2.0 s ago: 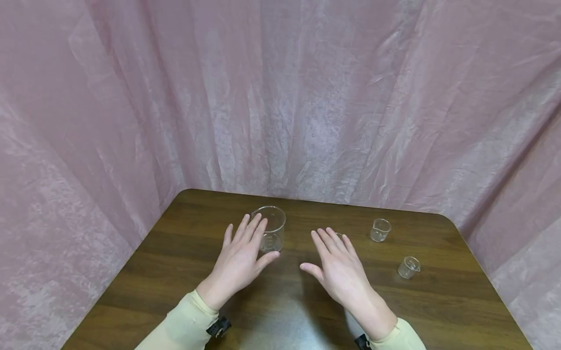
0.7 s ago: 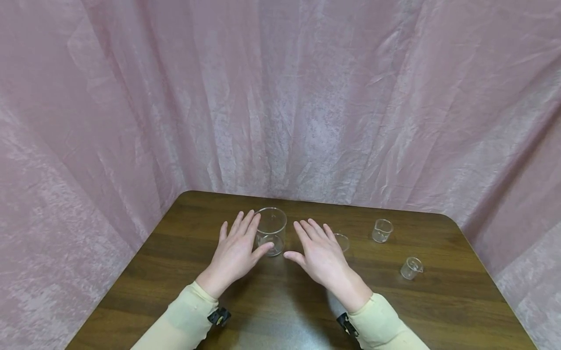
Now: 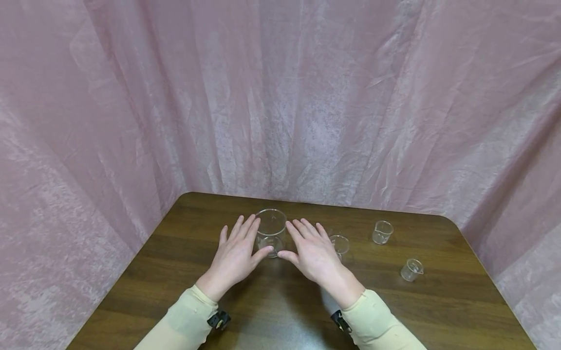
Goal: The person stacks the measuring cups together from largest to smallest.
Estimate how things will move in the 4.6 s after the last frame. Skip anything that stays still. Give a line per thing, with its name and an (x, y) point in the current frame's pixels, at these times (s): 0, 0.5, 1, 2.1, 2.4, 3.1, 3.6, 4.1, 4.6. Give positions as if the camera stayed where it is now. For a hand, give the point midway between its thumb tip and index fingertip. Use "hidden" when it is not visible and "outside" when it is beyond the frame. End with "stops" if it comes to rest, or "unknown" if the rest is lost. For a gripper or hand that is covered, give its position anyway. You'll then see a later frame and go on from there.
large clear glass measuring beaker: (271, 233) (272, 234) (274, 236) (285, 248) (287, 251) (292, 257) (296, 261) stops
right hand: (281, 236) (279, 237) (283, 240) (295, 254) (298, 258) (304, 266) (309, 272) (312, 274) (313, 273)

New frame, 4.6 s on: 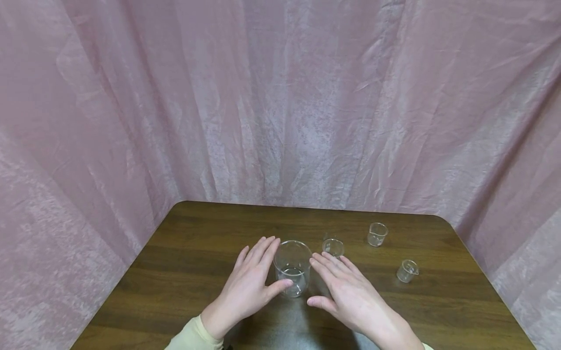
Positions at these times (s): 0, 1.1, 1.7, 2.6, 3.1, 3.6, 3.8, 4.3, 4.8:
left hand: (283, 259) (289, 255) (289, 255) (295, 259) (296, 262) stops
right hand: (307, 278) (325, 258) (328, 251) stops

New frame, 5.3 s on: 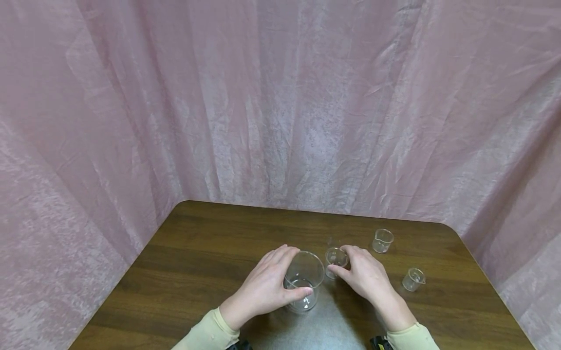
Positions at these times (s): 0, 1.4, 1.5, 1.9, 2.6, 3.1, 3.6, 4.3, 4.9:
medium clear glass measuring beaker: (336, 262) (337, 259) (337, 258) (337, 257) (337, 254) (335, 253) (335, 250) (325, 255) (319, 259)
right hand: (332, 259) (333, 254) (333, 253) (334, 251) (333, 249) (332, 248) (332, 245) (321, 250) (316, 252)

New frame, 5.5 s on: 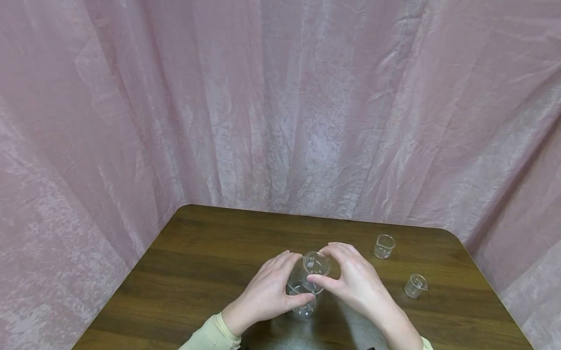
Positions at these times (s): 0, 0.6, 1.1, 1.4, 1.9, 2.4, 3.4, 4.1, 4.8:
medium clear glass measuring beaker: (316, 271) (313, 276) (313, 278) (312, 280) (311, 281) (307, 282) (302, 286) (300, 290) (299, 291)
right hand: (311, 265) (309, 270) (308, 273) (307, 275) (306, 275) (305, 276) (301, 282) (302, 287) (303, 287)

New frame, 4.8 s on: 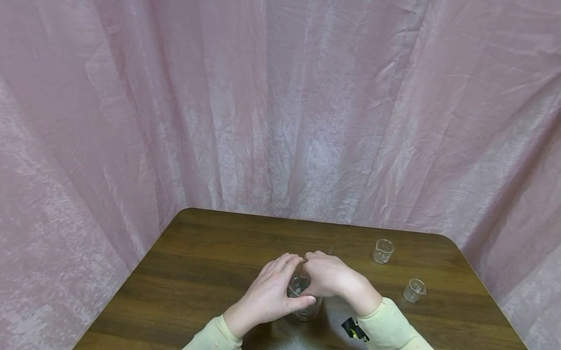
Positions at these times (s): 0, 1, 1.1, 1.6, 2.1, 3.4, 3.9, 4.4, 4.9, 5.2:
right hand: (303, 290) (305, 290) (305, 291) (304, 289) (304, 282) (316, 262) (321, 256) (329, 254) (339, 251) (342, 250)

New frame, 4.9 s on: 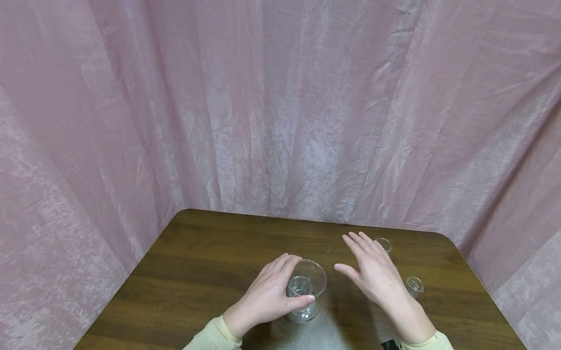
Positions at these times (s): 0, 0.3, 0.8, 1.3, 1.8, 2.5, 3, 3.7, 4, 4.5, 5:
right hand: (337, 249) (340, 249) (347, 246) (353, 243) (359, 243) (367, 242) (371, 242) (374, 244) stops

